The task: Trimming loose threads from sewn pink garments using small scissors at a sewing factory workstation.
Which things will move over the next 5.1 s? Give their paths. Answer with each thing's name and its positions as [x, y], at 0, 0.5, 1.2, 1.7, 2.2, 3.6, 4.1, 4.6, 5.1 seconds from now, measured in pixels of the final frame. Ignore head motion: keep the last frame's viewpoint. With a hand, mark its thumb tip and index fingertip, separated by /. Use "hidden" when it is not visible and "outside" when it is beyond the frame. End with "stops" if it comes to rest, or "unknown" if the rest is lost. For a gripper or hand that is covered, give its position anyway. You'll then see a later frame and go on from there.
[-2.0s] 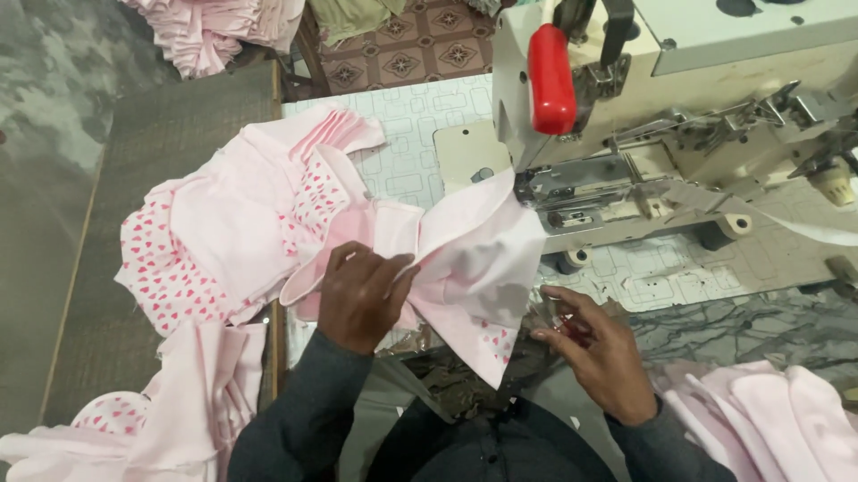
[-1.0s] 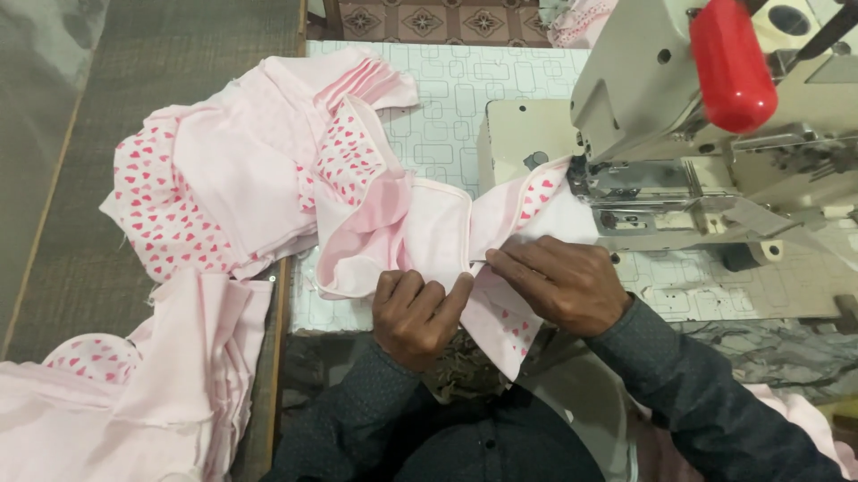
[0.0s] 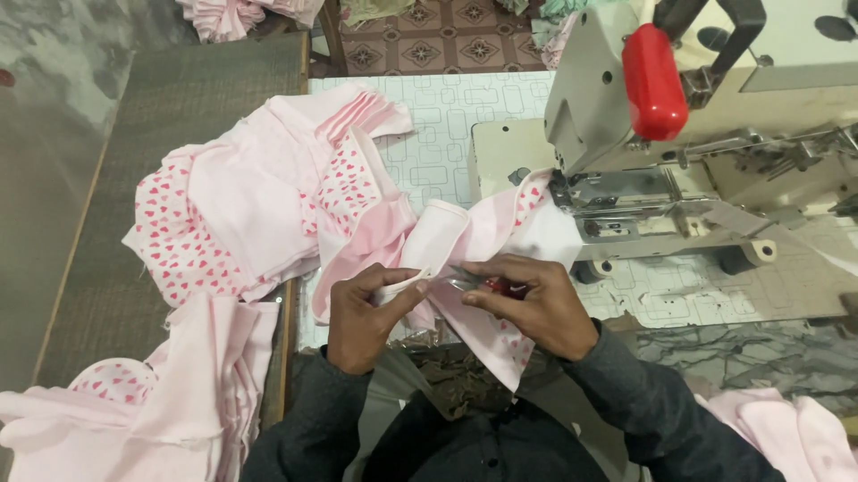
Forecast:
red-handled thread snips: [488, 284] [459, 290] [426, 259] [304, 231] [273, 243] hidden hidden [549, 308] [576, 345]
pink heart-print baby garment: [375, 234] [375, 236] [362, 269] [350, 277] [342, 279] [121, 466] [221, 333] stops
pink heart-print baby garment: [516, 241] [516, 241] [516, 241] [516, 241] [516, 241] [516, 241] [488, 271] [483, 263] [478, 288]
left hand: [429, 286]/[418, 271] [436, 300]/[430, 282] [404, 380]/[399, 366] [356, 333]/[365, 350] [305, 318]/[303, 326] outside [457, 353]/[484, 347] [447, 288]/[483, 282] [403, 314]/[409, 317]
right hand: [465, 297]/[466, 261] [452, 310]/[455, 279] [395, 268]/[408, 284] [333, 246]/[307, 236] [289, 260]/[287, 241] [209, 428]/outside [569, 371]/[551, 403] [506, 313]/[525, 294] [541, 362]/[544, 304]

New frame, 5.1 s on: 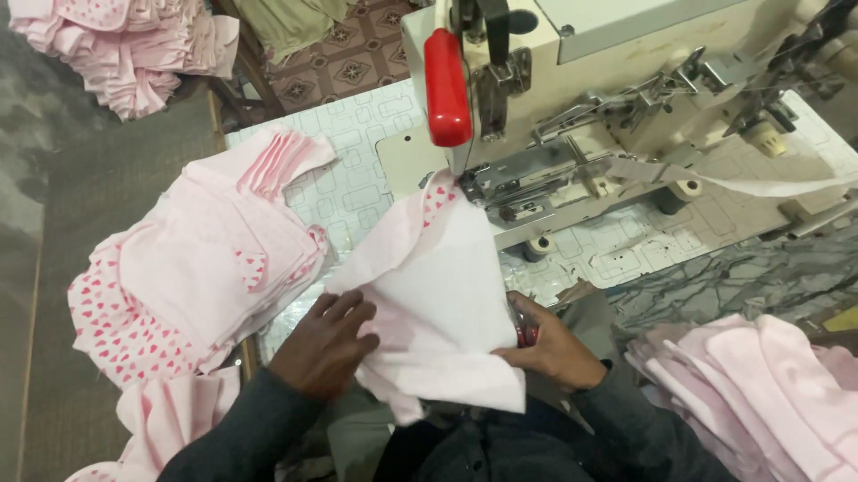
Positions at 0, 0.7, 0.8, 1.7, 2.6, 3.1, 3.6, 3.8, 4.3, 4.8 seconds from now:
red-handled thread snips: [524, 329] [527, 261] [531, 264] [531, 258] [500, 286] [505, 257] [537, 246] [539, 234] [565, 276] [540, 279]
pink heart-print baby garment: [436, 295] [424, 325] [432, 328] [416, 295] [395, 260] [398, 260] [407, 248] [409, 243] [416, 237] [414, 277]
left hand: [357, 344]/[363, 345] [381, 453]/[393, 460] [383, 452]/[394, 458] [364, 391]/[377, 376] [337, 331]/[372, 324] [413, 358]/[441, 345] [466, 303]/[491, 277] [507, 295]/[496, 276] [404, 331]/[396, 312] [473, 408]/[431, 423]
right hand: [492, 355]/[488, 297] [482, 278]/[490, 258] [486, 284]/[490, 264] [488, 275]/[492, 255] [463, 282]/[461, 289] [471, 256]/[480, 263] [489, 251]/[512, 256] [489, 233]/[519, 244] [531, 271]/[523, 273] [459, 366]/[445, 347]

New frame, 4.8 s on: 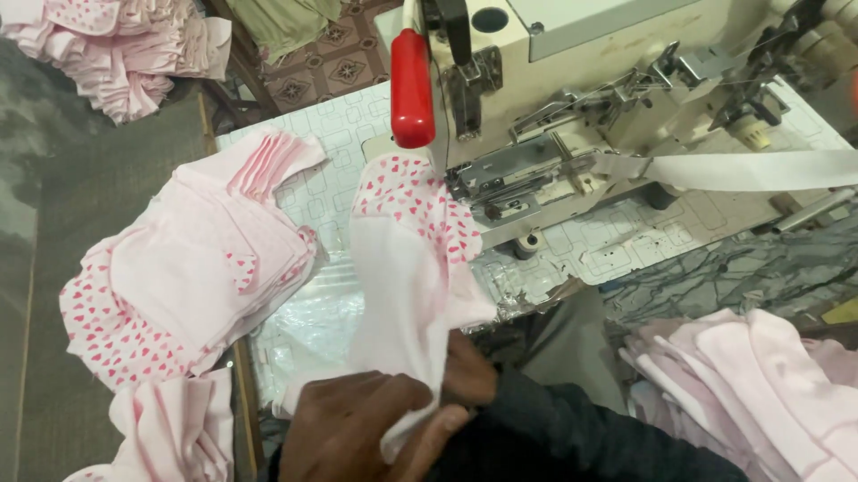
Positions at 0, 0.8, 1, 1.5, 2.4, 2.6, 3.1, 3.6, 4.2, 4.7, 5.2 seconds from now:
red-handled thread snips: [534, 274] [495, 279] [484, 281] [474, 301] [525, 249] [520, 260] [542, 257] [524, 244] [476, 296] [535, 264] [563, 271]
pink heart-print baby garment: [409, 274] [419, 280] [426, 284] [425, 262] [432, 283] [428, 288] [451, 284] [440, 276] [417, 264] [433, 264] [437, 280]
left hand: [461, 406]/[418, 421] [435, 280]/[366, 241] [411, 272]/[371, 236] [443, 250]/[463, 225] [403, 219]/[399, 204] [421, 235]/[379, 209] [433, 231]/[446, 224] [421, 192]/[426, 175] [437, 302]/[403, 303] [439, 299]/[439, 259] [467, 315]/[430, 272]
right hand: [454, 363]/[440, 344] [451, 287]/[482, 270] [456, 285]/[475, 280] [433, 306]/[451, 317] [489, 255]/[492, 241] [487, 262]/[490, 256] [508, 270]/[511, 266] [485, 246]/[491, 238] [469, 294]/[486, 285] [503, 269]/[498, 264] [519, 277]/[516, 281]

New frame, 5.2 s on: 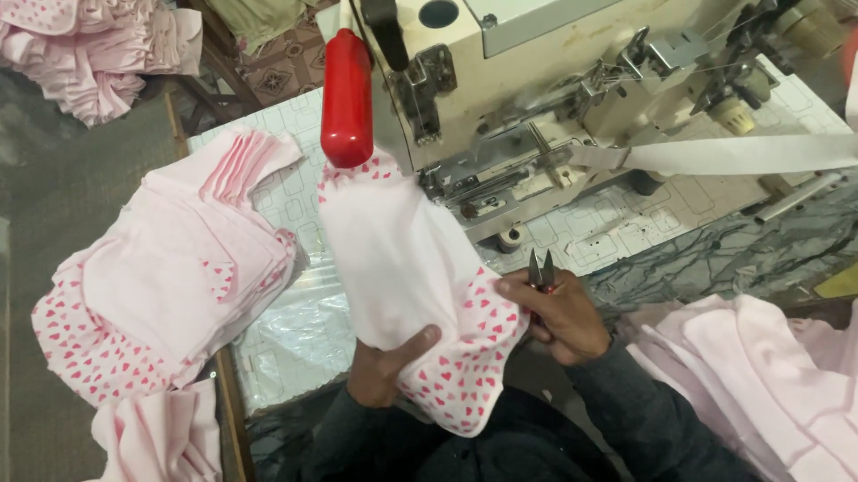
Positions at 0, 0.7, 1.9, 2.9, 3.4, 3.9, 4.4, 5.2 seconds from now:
red-handled thread snips: [542, 276] [500, 246] [494, 246] [497, 236] [485, 286] [402, 348] [282, 293] [254, 267]
pink heart-print baby garment: [416, 288] [353, 232] [373, 224] [381, 246] [362, 203] [341, 181] stops
pink heart-print baby garment: [161, 268] [161, 268] [161, 268] [161, 268] [161, 268] [161, 268] [188, 272] [59, 283]
left hand: [443, 328]/[408, 281] [319, 258]/[296, 243] [427, 278]/[429, 214] [350, 250]/[278, 170] [361, 204]/[326, 181] [259, 278]/[281, 260] [195, 271]/[190, 238] [234, 260]/[228, 244]
right hand: [497, 284]/[495, 286] [453, 247]/[461, 240] [456, 248]/[467, 254] [455, 238]/[457, 239] [439, 289]/[437, 293] [383, 359]/[375, 373] [272, 298]/[261, 288] [180, 308]/[219, 227]

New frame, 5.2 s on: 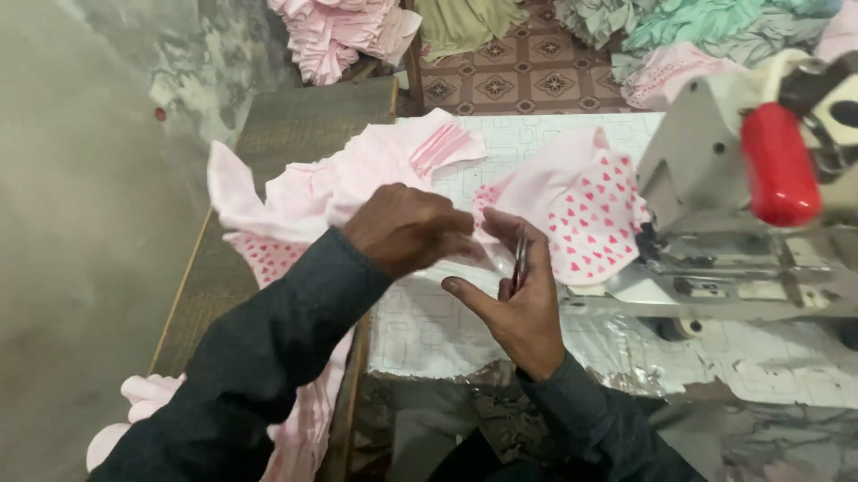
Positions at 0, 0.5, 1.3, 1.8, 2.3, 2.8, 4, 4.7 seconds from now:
red-handled thread snips: [519, 265] [781, 432] [690, 353] [702, 353] [707, 330] [730, 365] [667, 371] [725, 355]
pink heart-print baby garment: [570, 208] [570, 208] [570, 208] [570, 208] [570, 208] [570, 208] [570, 208] [535, 227]
pink heart-print baby garment: [335, 208] [646, 455] [574, 318] [570, 318] [592, 320] [619, 326] [611, 315] [586, 313]
left hand: [474, 248]/[474, 232] [591, 424]/[574, 423] [632, 237]/[609, 227] [658, 302]/[655, 273] [632, 243]/[624, 232] [640, 284]/[672, 275] [643, 352]/[706, 290] [546, 194]/[611, 185]
right hand: [446, 273]/[497, 218] [708, 422]/[702, 426] [654, 353]/[662, 379] [664, 341]/[656, 351] [668, 318]/[658, 323] [685, 350]/[674, 348] [638, 349]/[600, 340] [671, 337]/[673, 329]

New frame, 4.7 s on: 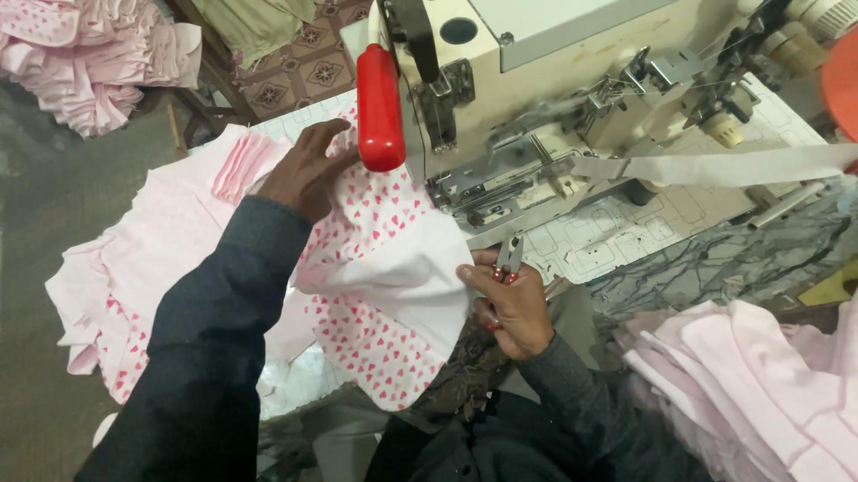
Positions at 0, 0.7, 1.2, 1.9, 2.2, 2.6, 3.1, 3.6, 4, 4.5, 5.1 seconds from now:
red-handled thread snips: [507, 264] [515, 260] [365, 413] [356, 409] [355, 405] [345, 404] [327, 371] [310, 382] [261, 274] [253, 274] [128, 277]
pink heart-print baby garment: [282, 221] [246, 268] [213, 345] [158, 390] [143, 408] [152, 397] [134, 378] [105, 396] [127, 408] [214, 392] outside
pink heart-print baby garment: [382, 281] [404, 285] [399, 278] stops
left hand: [327, 178]/[369, 149] [313, 345]/[275, 361] [313, 397]/[315, 383] [317, 411]/[312, 395] [312, 414]/[309, 398] [314, 415]/[313, 403] [286, 396]/[278, 377] [289, 399]/[280, 380] [239, 406]/[217, 418] [228, 341]/[187, 368] [80, 481]/[72, 453]
right hand: [460, 269]/[466, 259] [479, 268]/[493, 245] [352, 398]/[336, 381] [346, 384]/[348, 399] [346, 383]/[350, 396] [335, 383]/[340, 396] [326, 386]/[325, 354] [304, 397]/[304, 367] [263, 293]/[249, 267] [281, 288]/[269, 261] [175, 358]/[187, 325]

